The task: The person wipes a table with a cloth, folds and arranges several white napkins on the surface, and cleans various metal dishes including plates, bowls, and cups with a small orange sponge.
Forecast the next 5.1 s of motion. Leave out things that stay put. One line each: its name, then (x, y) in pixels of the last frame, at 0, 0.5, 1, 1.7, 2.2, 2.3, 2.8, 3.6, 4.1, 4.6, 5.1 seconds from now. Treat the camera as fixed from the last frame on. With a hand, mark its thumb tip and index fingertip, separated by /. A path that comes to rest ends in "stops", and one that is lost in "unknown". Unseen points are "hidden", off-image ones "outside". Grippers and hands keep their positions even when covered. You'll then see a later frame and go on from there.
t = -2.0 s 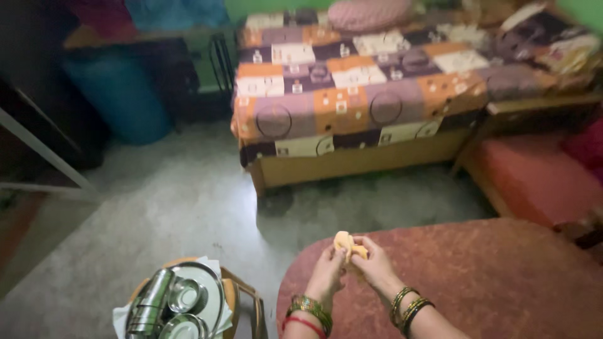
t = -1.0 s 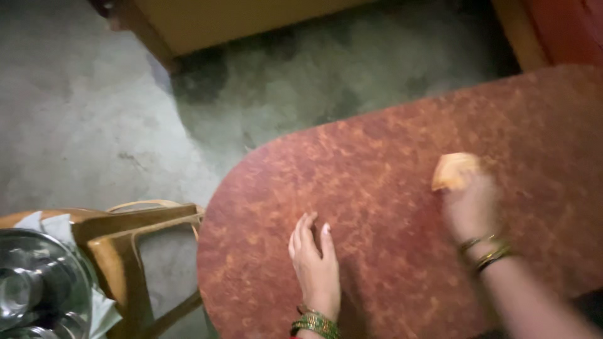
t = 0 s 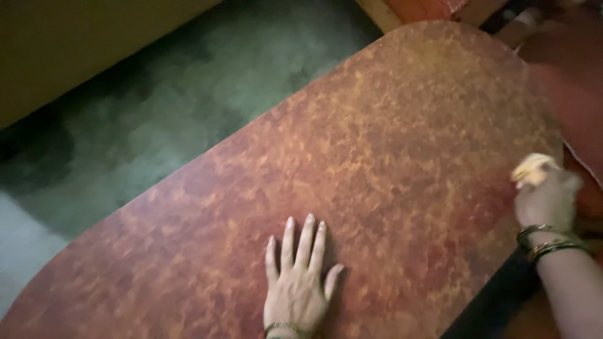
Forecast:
small orange cloth: (533, 169) (473, 60) (521, 225) outside outside outside outside outside outside hidden hidden
left hand: (341, 266)/(320, 223) (337, 254)/(321, 216) (336, 247)/(321, 208) outside outside outside outside outside outside outside unknown
right hand: (509, 171)/(514, 167) (436, 73)/(432, 59) (477, 200)/(466, 184) (231, 330)/(209, 311) outside outside outside outside outside unknown

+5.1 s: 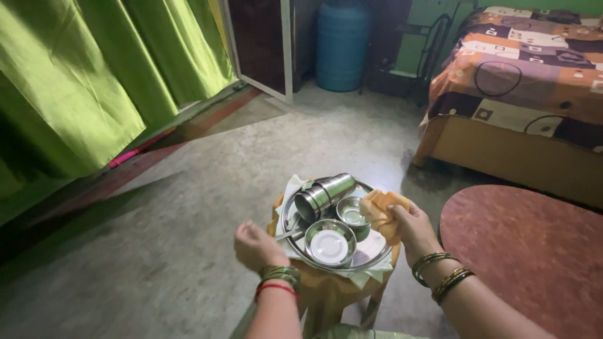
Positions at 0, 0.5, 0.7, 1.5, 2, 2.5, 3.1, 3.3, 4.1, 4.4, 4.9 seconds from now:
small orange cloth: (384, 213) (408, 224) (411, 233) (391, 216) (393, 217) (395, 218) (400, 215) (400, 212) (408, 214) (414, 211) (459, 189)
steel plate with bowls and cups: (337, 226) (337, 226) (337, 226) (346, 222) (349, 221) (350, 223) (353, 223) (353, 222) (356, 220) (359, 216) (395, 183)
stack of white napkins: (294, 186) (294, 186) (294, 186) (294, 186) (294, 186) (294, 186) (294, 186) (294, 186) (294, 186) (294, 186) (336, 240)
left hand: (249, 223)/(248, 226) (310, 212)/(296, 211) (296, 220)/(289, 213) (293, 225)/(290, 215) (289, 221)/(289, 212) (290, 219)/(291, 215) (288, 226)/(288, 215) (290, 227)/(288, 215) (283, 215)/(283, 216) (277, 214)/(282, 215) (322, 237)/(301, 210)
right hand: (391, 207)/(386, 200) (414, 216)/(406, 216) (410, 221)/(410, 231) (392, 232)/(404, 210) (394, 234)/(404, 216) (396, 237)/(404, 226) (397, 226)/(414, 228) (398, 222)/(416, 222) (402, 225)/(409, 214) (408, 220)/(412, 214) (449, 195)/(456, 192)

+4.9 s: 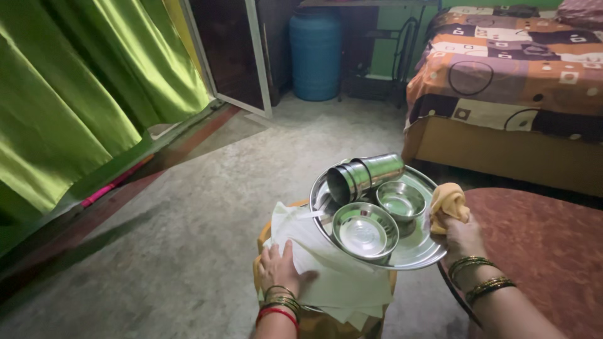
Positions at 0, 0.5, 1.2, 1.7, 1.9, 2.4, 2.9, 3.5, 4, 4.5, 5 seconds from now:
small orange cloth: (449, 205) (456, 213) (408, 230) (398, 231) (396, 231) (386, 232) (379, 247) stops
steel plate with bowls and cups: (380, 215) (386, 217) (345, 246) (340, 251) (340, 249) (351, 259) stops
stack of white napkins: (325, 271) (315, 262) (237, 235) (259, 232) (267, 230) (278, 213) (321, 208) (465, 235) (542, 306) (526, 303) (518, 306)
left hand: (311, 267)/(286, 239) (292, 247)/(283, 244) (194, 239)/(206, 219) (216, 233)/(232, 213) (224, 228)/(241, 207) (238, 205)/(253, 191) (275, 187)/(303, 174) (441, 229)/(432, 208) (556, 288)/(537, 248) (531, 284)/(531, 269) (494, 306)/(469, 291)
right hand: (438, 208)/(444, 203) (443, 213)/(450, 209) (400, 233)/(405, 228) (388, 237)/(398, 229) (388, 241)/(403, 228) (377, 243)/(411, 215) (398, 202)/(381, 210) (524, 222)/(518, 208) outside (602, 325)/outside outside

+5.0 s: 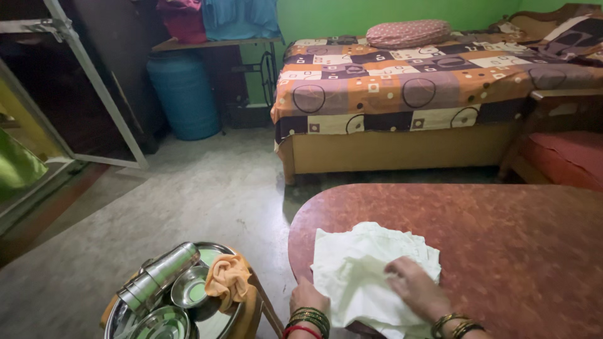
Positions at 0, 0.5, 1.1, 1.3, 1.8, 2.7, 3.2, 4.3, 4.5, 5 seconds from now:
stack of white napkins: (375, 277) (371, 245) stops
white napkin: hidden (362, 275) (370, 281) (362, 278) (331, 260) (438, 201) (467, 180) (459, 216) (456, 216) (461, 215)
left hand: (324, 293)/(308, 286) (335, 256)/(329, 252) (366, 227)/(357, 228) (356, 220)/(333, 213) (325, 169)/(315, 168) (400, 144)/(395, 153) (428, 185)/(428, 183) (427, 216)/(419, 201) stops
right hand: (391, 280)/(391, 271) (359, 294)/(363, 284) (368, 236)/(365, 234) (364, 231)/(358, 228) (375, 227)/(377, 222) (501, 165)/(505, 160) (532, 178)/(521, 170) (455, 196)/(462, 191) (449, 194)/(458, 185) (448, 202)/(460, 192)

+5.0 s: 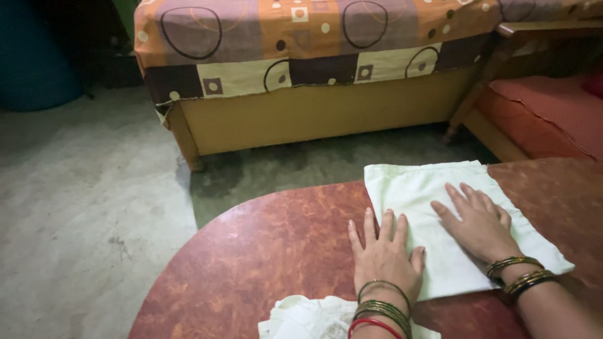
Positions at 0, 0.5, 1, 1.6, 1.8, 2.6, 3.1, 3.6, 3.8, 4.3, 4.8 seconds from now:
left hand: (420, 249)/(400, 213) (425, 259)/(396, 217) (427, 261)/(396, 218) (426, 265)/(397, 222) (426, 267)/(397, 222) (435, 265)/(394, 218) (319, 297)/(298, 262) outside outside outside/(354, 319) unknown
right hand: (436, 209)/(450, 186) (428, 221)/(452, 188) (424, 231)/(444, 198) (431, 253)/(437, 217) (428, 253)/(435, 217) (428, 253)/(436, 215) (434, 250)/(446, 214) outside/(356, 333) outside outside unknown

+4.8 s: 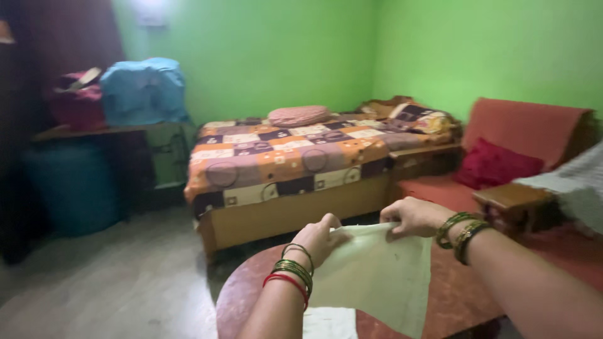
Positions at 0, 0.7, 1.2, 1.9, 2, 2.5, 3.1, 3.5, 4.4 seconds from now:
white napkin: (377, 273) (465, 236) (463, 250) (467, 253) stops
left hand: (348, 232)/(335, 225) (438, 203)/(437, 194) (454, 260)/(454, 258) (466, 284)/(454, 267) (466, 281)/(455, 265) (468, 280)/(453, 259) (469, 279)/(446, 255) (470, 278)/(448, 255) (431, 248)/(416, 235)
right hand: (391, 240)/(385, 229) (502, 204)/(496, 197) (514, 259)/(496, 250) (455, 260)/(473, 251) (456, 259)/(473, 249) (455, 259)/(473, 250) (448, 259)/(458, 248) (453, 260)/(463, 247) (433, 251)/(437, 238)

